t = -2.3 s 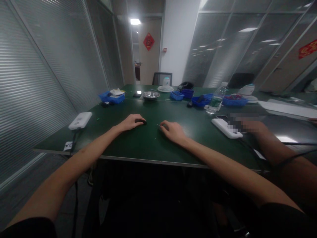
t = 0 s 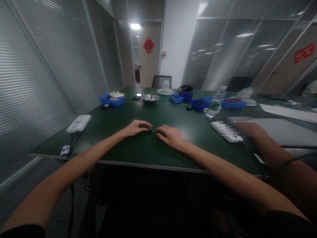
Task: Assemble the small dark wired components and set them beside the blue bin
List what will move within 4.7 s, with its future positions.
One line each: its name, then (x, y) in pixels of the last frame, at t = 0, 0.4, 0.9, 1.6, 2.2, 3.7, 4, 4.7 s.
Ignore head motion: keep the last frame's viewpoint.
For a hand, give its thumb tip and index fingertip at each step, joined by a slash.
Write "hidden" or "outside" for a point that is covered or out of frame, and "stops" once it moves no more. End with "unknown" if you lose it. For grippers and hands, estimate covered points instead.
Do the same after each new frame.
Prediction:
small dark component: (150, 130) (151, 130) (151, 131) (152, 133) (152, 132) (113, 115) hidden hidden
left hand: (149, 131)/(153, 127) (149, 131)/(153, 128) (149, 133)/(155, 126) (150, 133)/(154, 131) (150, 134)/(155, 127) (112, 117)/(114, 114) stops

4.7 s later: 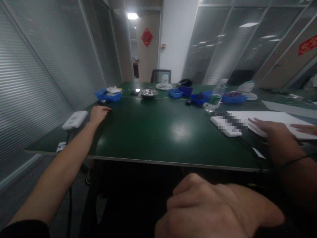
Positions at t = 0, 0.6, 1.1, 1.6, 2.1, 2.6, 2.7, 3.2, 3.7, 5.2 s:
small dark component: hidden (130, 115) (150, 129) (151, 130) (152, 129) (119, 113) (115, 111) hidden hidden hidden
left hand: (109, 111)/(112, 109) (129, 117)/(130, 113) (148, 131)/(150, 127) (150, 132)/(154, 126) (150, 130)/(155, 128) (118, 114)/(119, 112) (115, 113)/(115, 111) (115, 113)/(115, 113) (115, 113)/(116, 110) (113, 112)/(114, 109)

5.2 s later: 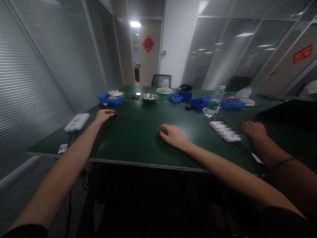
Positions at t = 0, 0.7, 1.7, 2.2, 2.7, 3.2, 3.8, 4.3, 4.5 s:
small dark component: (115, 114) (144, 127) (151, 133) (151, 132) (153, 134) (131, 118) hidden hidden hidden
small dark component: hidden hidden hidden hidden hidden hidden hidden (134, 122) (148, 129)
left hand: (114, 115)/(114, 112) (141, 127)/(144, 125) (149, 134)/(152, 132) (150, 135)/(155, 128) (151, 135)/(155, 134) (130, 120)/(132, 118) (112, 115)/(112, 113) (132, 123)/(135, 119) (146, 131)/(149, 127)

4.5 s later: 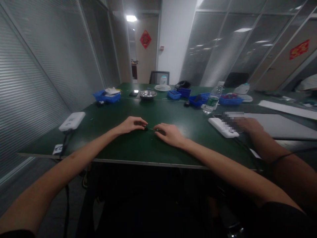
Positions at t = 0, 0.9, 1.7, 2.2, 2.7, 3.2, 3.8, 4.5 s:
small dark component: (146, 128) (150, 131) (149, 129) (117, 114) hidden hidden hidden hidden
small dark component: hidden hidden hidden hidden hidden hidden (109, 113) (147, 129)
left hand: (144, 129)/(147, 125) (148, 134)/(153, 129) (147, 130)/(152, 129) (117, 116)/(119, 114) (109, 114)/(110, 112) (108, 114)/(110, 112) (109, 114)/(108, 112) (146, 131)/(149, 127)

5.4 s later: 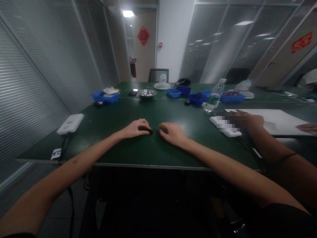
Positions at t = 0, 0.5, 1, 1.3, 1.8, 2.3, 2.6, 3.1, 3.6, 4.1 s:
small dark component: (151, 132) (147, 129) (145, 129) (136, 122) (107, 114) hidden hidden hidden hidden hidden
small dark component: hidden hidden hidden hidden hidden hidden hidden hidden (116, 115) (149, 131)
left hand: (149, 134)/(152, 131) (145, 131)/(150, 129) (143, 131)/(146, 130) (134, 124)/(137, 122) (106, 116)/(107, 113) (106, 114)/(106, 113) (106, 114)/(106, 112) (104, 114)/(108, 113) (115, 116)/(116, 115) (147, 132)/(149, 130)

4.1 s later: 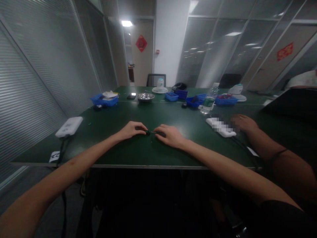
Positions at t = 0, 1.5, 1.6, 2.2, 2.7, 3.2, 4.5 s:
thin metal tweezers: (153, 132) (154, 130) (154, 131) (153, 133) (157, 128) stops
small dark component: (148, 133) (148, 132) (147, 133) (148, 134) (148, 134) (145, 128) (108, 117)
left hand: (146, 134)/(148, 131) (146, 133)/(149, 129) (146, 133)/(149, 129) (146, 134)/(150, 132) (146, 135)/(149, 132) (142, 129)/(146, 126) (107, 119)/(106, 116)
right hand: (157, 136)/(154, 132) (157, 134)/(155, 131) (157, 135)/(154, 132) (156, 137)/(152, 133) (159, 131)/(158, 129) stops

